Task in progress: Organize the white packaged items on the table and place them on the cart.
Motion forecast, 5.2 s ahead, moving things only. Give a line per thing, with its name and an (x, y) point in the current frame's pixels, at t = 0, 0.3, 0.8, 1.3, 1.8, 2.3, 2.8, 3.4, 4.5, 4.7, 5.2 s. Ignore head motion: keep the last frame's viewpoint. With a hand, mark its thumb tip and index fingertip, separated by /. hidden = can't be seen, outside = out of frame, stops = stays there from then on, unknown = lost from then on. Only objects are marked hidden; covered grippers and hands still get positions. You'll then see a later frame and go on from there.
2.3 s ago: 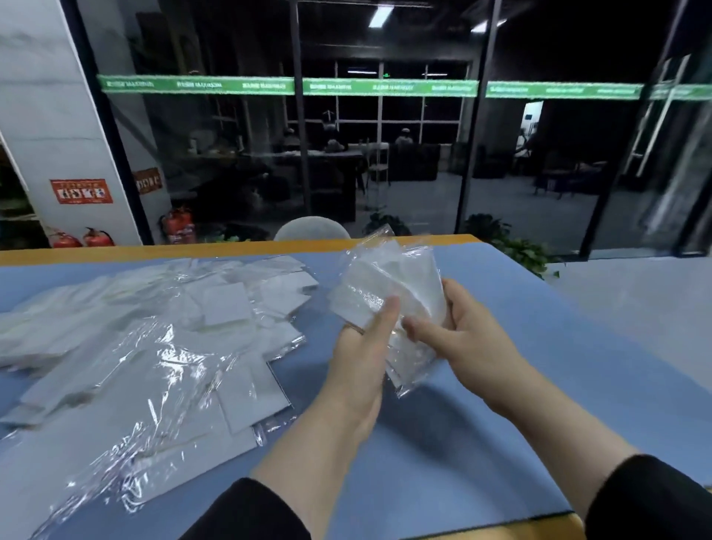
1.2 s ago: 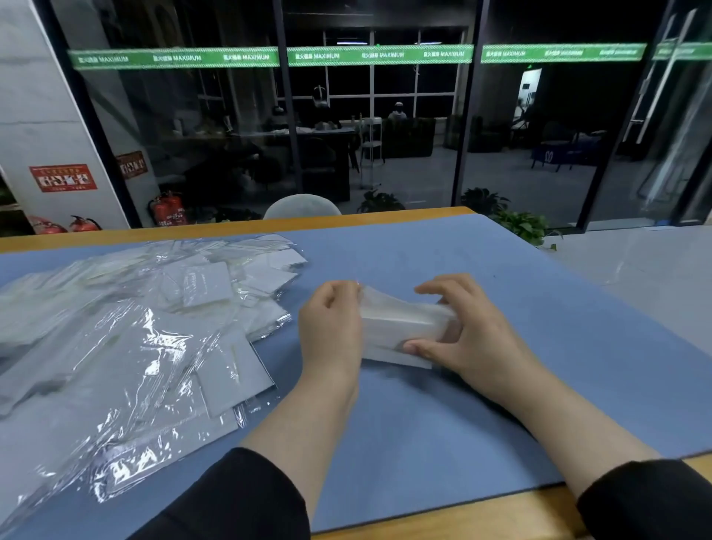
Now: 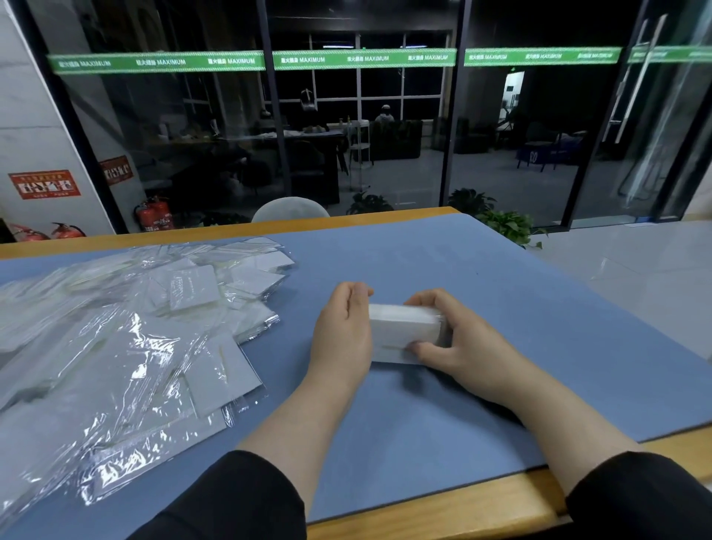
stack of white packets: (403, 333) (399, 317) (442, 309) outside outside outside outside outside outside hidden hidden
left hand: (355, 281)/(373, 292) (319, 267)/(352, 263) (410, 316)/(401, 272) outside outside outside outside outside outside outside (260, 261)/(260, 238)
right hand: (411, 344)/(408, 311) (425, 333)/(417, 303) (472, 330)/(467, 298) outside outside outside outside outside outside outside (341, 267)/(330, 241)

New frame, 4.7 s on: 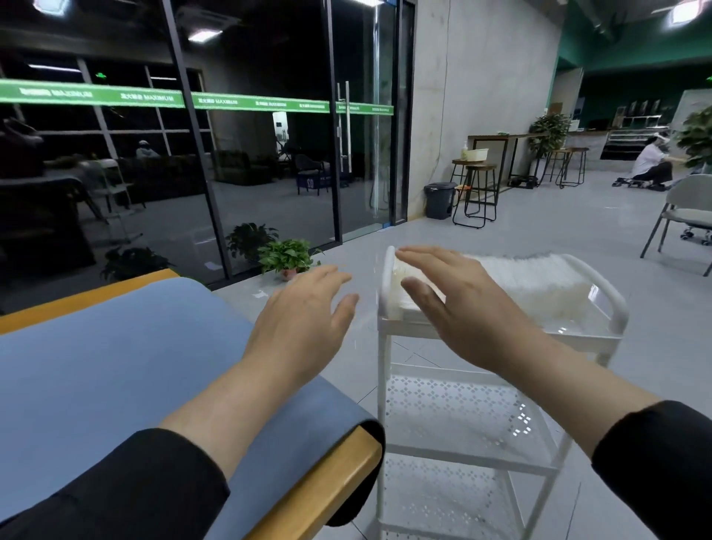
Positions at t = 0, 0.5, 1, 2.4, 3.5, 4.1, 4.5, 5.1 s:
left hand: (351, 290)/(348, 267) outside unknown
right hand: (407, 277)/(397, 253) outside outside outside outside outside outside outside

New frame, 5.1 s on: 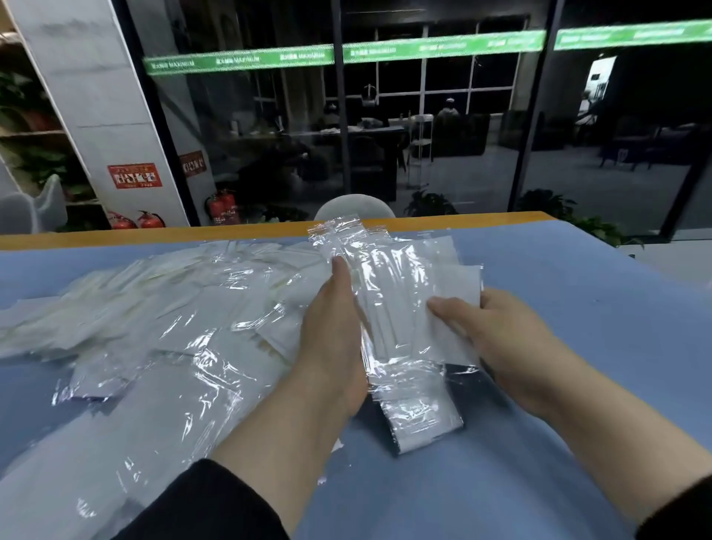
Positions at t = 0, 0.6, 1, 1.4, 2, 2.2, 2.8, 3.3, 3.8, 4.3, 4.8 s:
stack of white packets: (409, 312) (401, 275) (422, 271) (417, 323) (436, 314) (431, 337) (444, 336) (544, 372) (572, 389) (566, 393) (588, 414)
left hand: (352, 255)/(384, 270) (410, 271)/(390, 249) (354, 224)/(369, 228) (359, 230)/(391, 285) (362, 260)/(381, 261) (415, 251)/(405, 303) (397, 290)/(408, 293) (480, 307)/(493, 316) (514, 312)/(522, 329) (499, 312)/(504, 331) (542, 323)/(523, 366)
right hand: (431, 300)/(422, 312) (418, 305)/(419, 261) (431, 310)/(426, 288) (432, 353)/(443, 323) (467, 328)/(463, 308) (449, 358)/(439, 327) (446, 344)/(463, 301) (538, 388)/(549, 321) (569, 413)/(587, 326) (671, 374)/(646, 349) (676, 369)/(636, 368)

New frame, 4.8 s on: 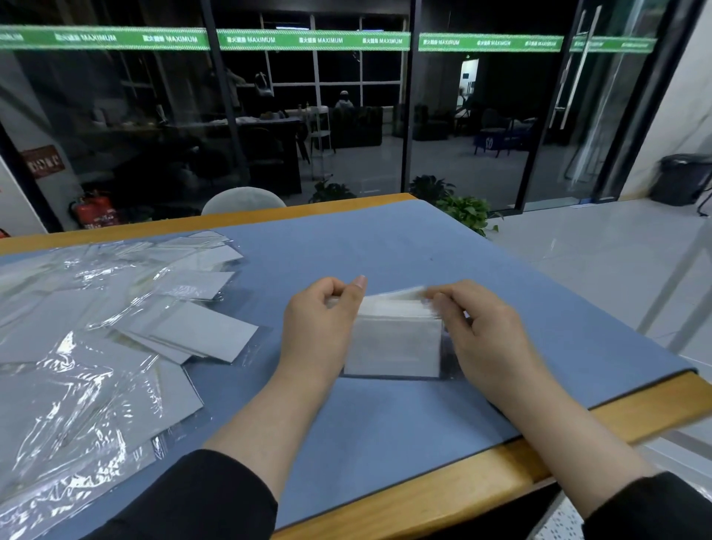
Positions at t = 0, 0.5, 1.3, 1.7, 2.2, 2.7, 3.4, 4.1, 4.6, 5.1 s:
stack of white packets: (394, 336) (392, 321) (403, 322) (454, 328) (444, 341) (423, 344) (423, 339) (542, 311) outside outside
left hand: (359, 275)/(349, 311) (327, 251)/(352, 275) (397, 293)/(386, 267) (403, 335)/(379, 295) (339, 307)/(335, 318) (331, 289)/(333, 297) (369, 283)/(382, 294) (509, 327)/(505, 293) outside outside
right hand: (442, 293)/(425, 298) (401, 343)/(410, 294) (409, 332)/(421, 315) (459, 341)/(476, 321) (458, 350)/(466, 331) (438, 353)/(445, 332) (418, 350)/(428, 286) (570, 336)/(575, 291) outside outside

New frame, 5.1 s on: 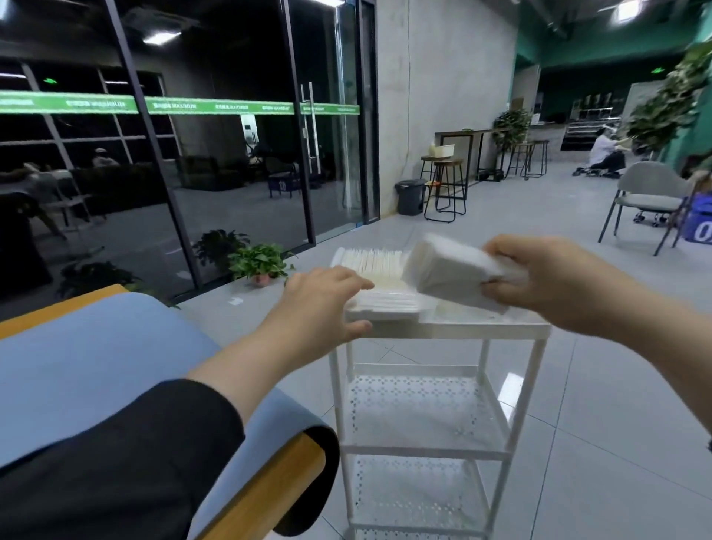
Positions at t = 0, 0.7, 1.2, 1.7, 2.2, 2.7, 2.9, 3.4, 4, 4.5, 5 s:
stack of white packets: (458, 273) (405, 291) (381, 300) (372, 293) (377, 297) (377, 292) (371, 294) (377, 292) (385, 292) (398, 295) (398, 295)
single white packet: hidden hidden hidden hidden hidden hidden (386, 294) (434, 304) (451, 314) (456, 265) (466, 272)
left hand: (374, 319)/(374, 279) (368, 286)/(366, 279) (368, 268)/(376, 276) (362, 295)/(364, 276) (358, 309)/(364, 278) (363, 305)/(369, 274) (369, 306)/(371, 282) (360, 306)/(364, 288) (366, 306)/(383, 278) (380, 307)/(396, 274) (400, 285)/(397, 258)
right hand: (483, 288)/(483, 276) (430, 301)/(418, 279) (402, 302)/(392, 276) (392, 294)/(391, 271) (415, 314)/(417, 281) (407, 307)/(410, 281) (411, 299)/(412, 291) (474, 278)/(479, 300) (488, 286)/(487, 308) (501, 264)/(493, 266) (505, 267)/(503, 268)

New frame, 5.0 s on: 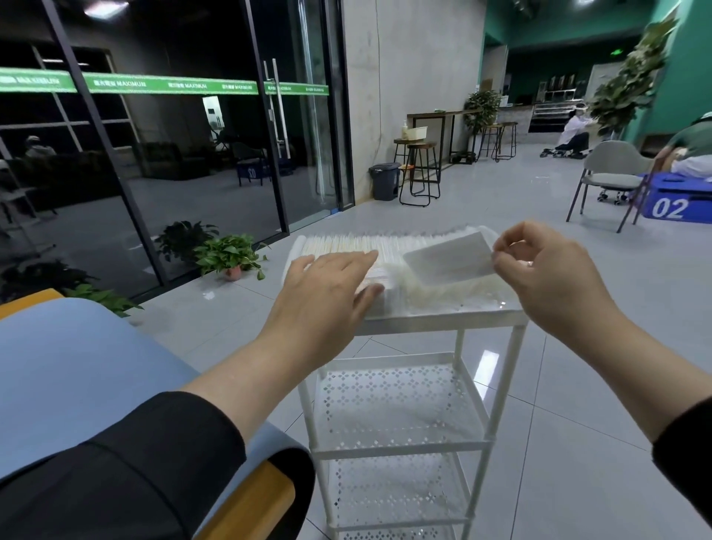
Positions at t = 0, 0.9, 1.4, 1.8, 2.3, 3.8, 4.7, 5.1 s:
single white packet: (451, 259) (89, 336) hidden hidden hidden hidden hidden hidden
left hand: (376, 279)/(372, 246) (34, 331)/(31, 349) unknown
right hand: (495, 252)/(493, 253) (186, 323)/(188, 332) unknown

